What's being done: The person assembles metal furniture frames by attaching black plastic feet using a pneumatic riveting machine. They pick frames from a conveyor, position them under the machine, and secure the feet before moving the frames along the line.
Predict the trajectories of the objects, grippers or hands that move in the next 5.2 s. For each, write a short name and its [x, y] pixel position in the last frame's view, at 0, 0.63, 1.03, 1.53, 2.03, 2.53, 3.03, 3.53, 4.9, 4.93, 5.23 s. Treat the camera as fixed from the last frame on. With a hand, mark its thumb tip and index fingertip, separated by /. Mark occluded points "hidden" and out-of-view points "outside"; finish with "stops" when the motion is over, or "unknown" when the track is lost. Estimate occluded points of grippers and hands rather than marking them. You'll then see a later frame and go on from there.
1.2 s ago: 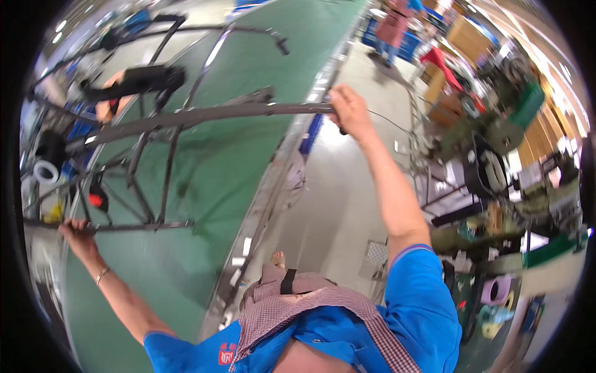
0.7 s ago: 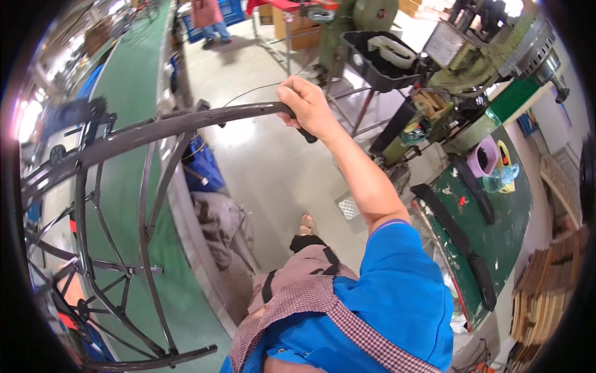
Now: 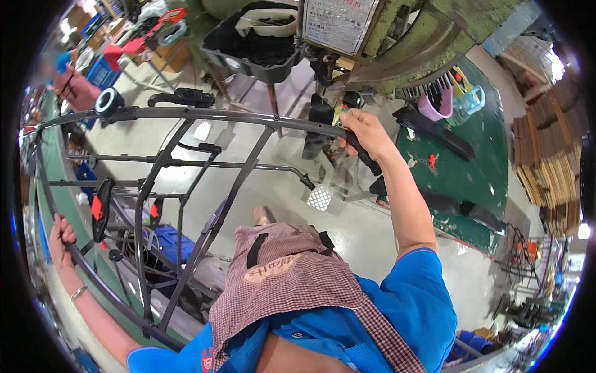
black tubular metal frame: [172, 196] [201, 134] [209, 125] [209, 125] [211, 125] [209, 124] [212, 129] [196, 132] [166, 104] [164, 102] [169, 74]
left hand: [55, 215]/[61, 217] [119, 117]/[120, 122] [123, 117]/[124, 122] [123, 118]/[124, 123] [123, 119]/[124, 124] [125, 115]/[124, 121] [123, 114]/[123, 121] [128, 119]/[124, 126] [133, 74]/[130, 65] [140, 77]/[140, 72] [145, 74]/[148, 69]
right hand: [342, 114]/[344, 128] [357, 107]/[353, 119] [349, 113]/[354, 112] [325, 105]/[336, 99] [353, 131]/[366, 141] [352, 134]/[365, 143] [252, 140]/[254, 142] [260, 159]/[259, 155] [156, 84]/[157, 86] [154, 86]/[156, 88] [160, 79]/[162, 82]

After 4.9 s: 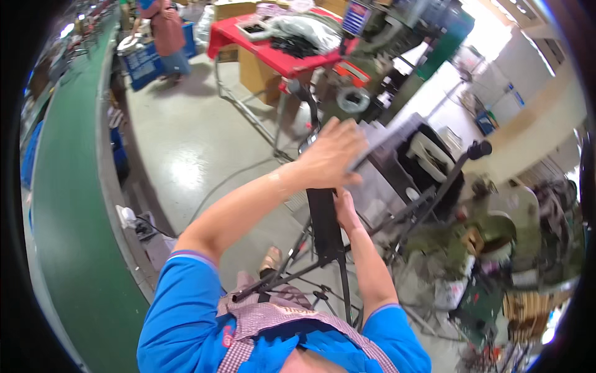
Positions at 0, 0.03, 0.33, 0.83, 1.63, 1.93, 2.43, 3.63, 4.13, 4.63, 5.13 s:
black tubular metal frame: [354, 238] [347, 227] [355, 183] [329, 144] [358, 163] [359, 163] [350, 139] [350, 124] [357, 137] [326, 213] [294, 168]
left hand: [349, 182]/[350, 163] [349, 188]/[347, 174] [312, 147]/[317, 140] [312, 134]/[316, 130] [340, 71]/[341, 71] [346, 69]/[346, 69] [332, 65]/[329, 70] [320, 69]/[323, 65] [322, 65]/[324, 59] [316, 126]/[330, 125] [366, 32]/[354, 66]
right hand: [343, 194]/[338, 193] [336, 191]/[332, 190] [328, 169]/[328, 175] [342, 168]/[349, 160] [401, 268]/[393, 279] [397, 266]/[390, 279] [374, 230]/[368, 239] [384, 203]/[379, 211] [377, 199]/[374, 215] [297, 202]/[298, 212] [224, 185]/[229, 194]

